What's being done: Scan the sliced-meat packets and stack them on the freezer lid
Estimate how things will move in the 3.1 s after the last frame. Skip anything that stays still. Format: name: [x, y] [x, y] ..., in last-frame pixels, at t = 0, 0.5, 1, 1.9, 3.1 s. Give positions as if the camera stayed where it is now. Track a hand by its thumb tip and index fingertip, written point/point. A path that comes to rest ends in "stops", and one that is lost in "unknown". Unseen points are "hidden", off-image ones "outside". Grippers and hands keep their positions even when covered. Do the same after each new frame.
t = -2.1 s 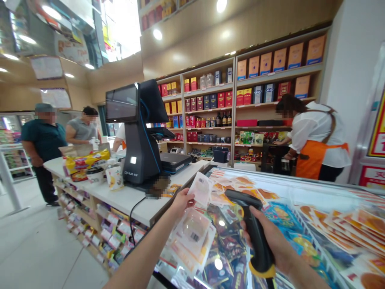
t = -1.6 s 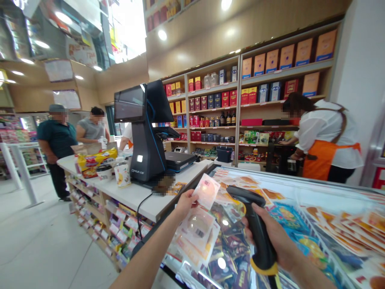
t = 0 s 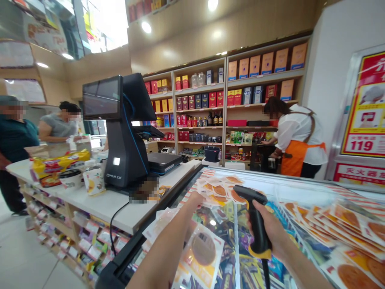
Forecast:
black and yellow barcode scanner: [256, 218] [233, 222] [229, 222] [230, 227] [250, 211]
sliced-meat packet: [201, 197] [184, 192] [181, 192] [183, 192] [179, 241]
left hand: [205, 194]/[204, 194] [179, 192]/[180, 192] [174, 194]/[176, 195] [177, 197]/[178, 196] [191, 226]/[190, 222]
right hand: [250, 202]/[248, 211] [228, 206]/[225, 219] [223, 207]/[220, 220] [224, 208]/[219, 220] [245, 198]/[244, 208]

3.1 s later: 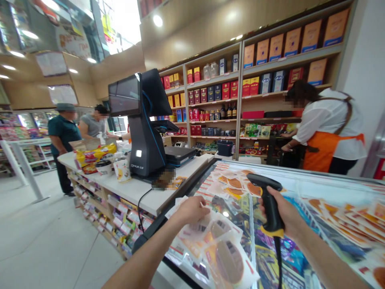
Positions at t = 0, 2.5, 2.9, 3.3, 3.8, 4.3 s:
black and yellow barcode scanner: [269, 202] [267, 205] [272, 203] [267, 204] [249, 214] [250, 215]
sliced-meat packet: hidden [216, 218] [227, 227] stops
sliced-meat packet: hidden hidden hidden [222, 181] [196, 183] [195, 186]
left hand: [208, 212]/[207, 209] [209, 216]/[214, 206] [234, 195]/[234, 192] [224, 181]/[223, 180] [189, 178]/[190, 178] [187, 180]/[189, 182]
right hand: [264, 190]/[262, 199] [261, 190]/[261, 201] [265, 190]/[264, 199] [260, 189]/[259, 199] [243, 198]/[241, 213] [242, 198]/[240, 214]

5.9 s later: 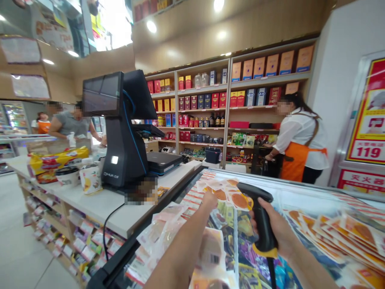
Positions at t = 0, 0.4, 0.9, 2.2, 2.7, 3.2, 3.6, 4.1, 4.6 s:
black and yellow barcode scanner: [261, 215] [256, 217] [239, 232] [288, 221] [310, 226] [267, 224] [244, 242] [244, 244] [240, 246]
sliced-meat packet: [218, 194] [204, 193] [187, 187] [224, 253] stops
sliced-meat packet: hidden hidden hidden hidden [243, 198] [212, 191] [183, 191] stops
left hand: [222, 190]/[220, 189] [203, 190]/[202, 189] [180, 178]/[180, 177] [219, 219]/[221, 216] [248, 210]/[247, 202] [208, 191]/[209, 192] [175, 197]/[178, 195] stops
right hand: [255, 200]/[253, 212] [249, 202]/[246, 212] [232, 212]/[228, 224] [278, 205]/[280, 214] [302, 211]/[300, 217] [260, 207]/[259, 218] [235, 220]/[233, 241] [235, 223]/[234, 240] [231, 226]/[229, 242]

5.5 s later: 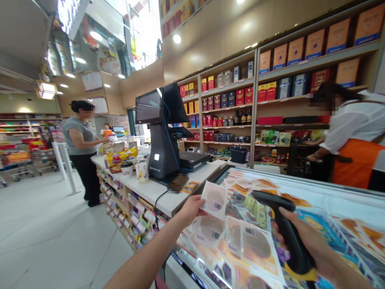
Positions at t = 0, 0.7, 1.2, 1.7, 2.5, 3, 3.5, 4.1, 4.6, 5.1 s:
black and yellow barcode scanner: [285, 226] [296, 225] [293, 219] [259, 224] [250, 228] [273, 222] [301, 232] [293, 226] [278, 225] [267, 224]
sliced-meat packet: [214, 199] [224, 228] [224, 228] hidden hidden hidden hidden hidden hidden hidden
sliced-meat packet: hidden [239, 187] [242, 186] [203, 190] [196, 196] [213, 211] [220, 221] stops
sliced-meat packet: hidden hidden hidden hidden hidden hidden hidden [234, 184] [216, 198] [221, 195]
left hand: [206, 201]/[211, 201] [233, 187]/[233, 186] [241, 183]/[240, 181] [193, 183]/[195, 185] [188, 193]/[188, 193] [203, 204]/[204, 206] [209, 201]/[208, 196] [235, 186]/[234, 184] [213, 188]/[213, 187] [215, 182]/[216, 182]
right hand: [275, 212]/[275, 225] [285, 209]/[285, 219] [285, 207]/[283, 218] [252, 208]/[248, 220] [243, 209]/[240, 226] [265, 207]/[262, 218] [289, 215]/[291, 225] [284, 214]/[283, 223] [269, 211]/[270, 225] [259, 206]/[259, 222]

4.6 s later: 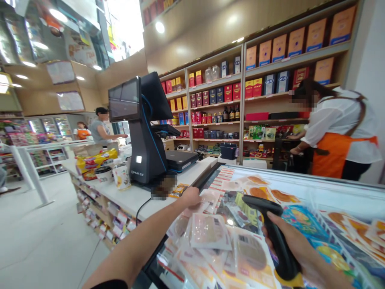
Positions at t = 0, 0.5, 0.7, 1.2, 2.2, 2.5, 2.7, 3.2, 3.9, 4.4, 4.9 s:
black and yellow barcode scanner: [274, 232] [262, 233] [260, 238] [253, 259] [256, 269] [258, 270] [261, 270] [262, 268] [298, 243] [305, 232] [321, 239]
sliced-meat packet: [206, 201] [211, 197] [203, 184] [182, 195] [188, 195] [190, 194] [190, 194] [190, 194] [209, 228] hidden hidden
sliced-meat packet: hidden hidden hidden hidden hidden hidden hidden hidden hidden [236, 187] [228, 190]
left hand: [203, 190]/[203, 189] [205, 185]/[206, 184] [200, 182]/[202, 182] [180, 196]/[180, 192] [186, 195]/[186, 191] [187, 194]/[186, 191] [188, 194]/[187, 191] [189, 194]/[189, 190] [215, 209]/[211, 194] [242, 185]/[241, 182] [228, 186]/[231, 191]
right hand: [263, 216]/[265, 232] [253, 213]/[254, 231] [249, 219]/[250, 235] [240, 235]/[243, 255] [244, 242]/[244, 269] [246, 242]/[247, 269] [247, 240]/[245, 262] [248, 241]/[248, 265] [284, 219]/[287, 237] [294, 213]/[294, 231] [313, 217]/[306, 230]

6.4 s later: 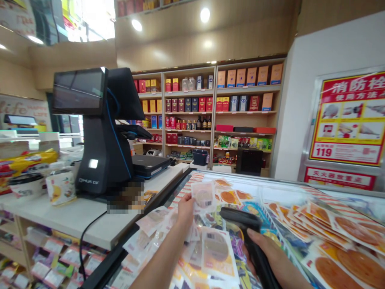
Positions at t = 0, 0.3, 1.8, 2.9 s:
black and yellow barcode scanner: [253, 245] [257, 243] [283, 223] [272, 235]
sliced-meat packet: [203, 197] [203, 197] [231, 231] [231, 231]
sliced-meat packet: [229, 197] [229, 197] [230, 194] [219, 190]
left hand: [198, 199]/[199, 194] [197, 198]/[197, 192] [232, 205]/[232, 198] [212, 192]/[214, 192]
right hand: [247, 228]/[245, 250] [250, 226]/[249, 247] [277, 207]/[274, 219] [264, 215]/[262, 231]

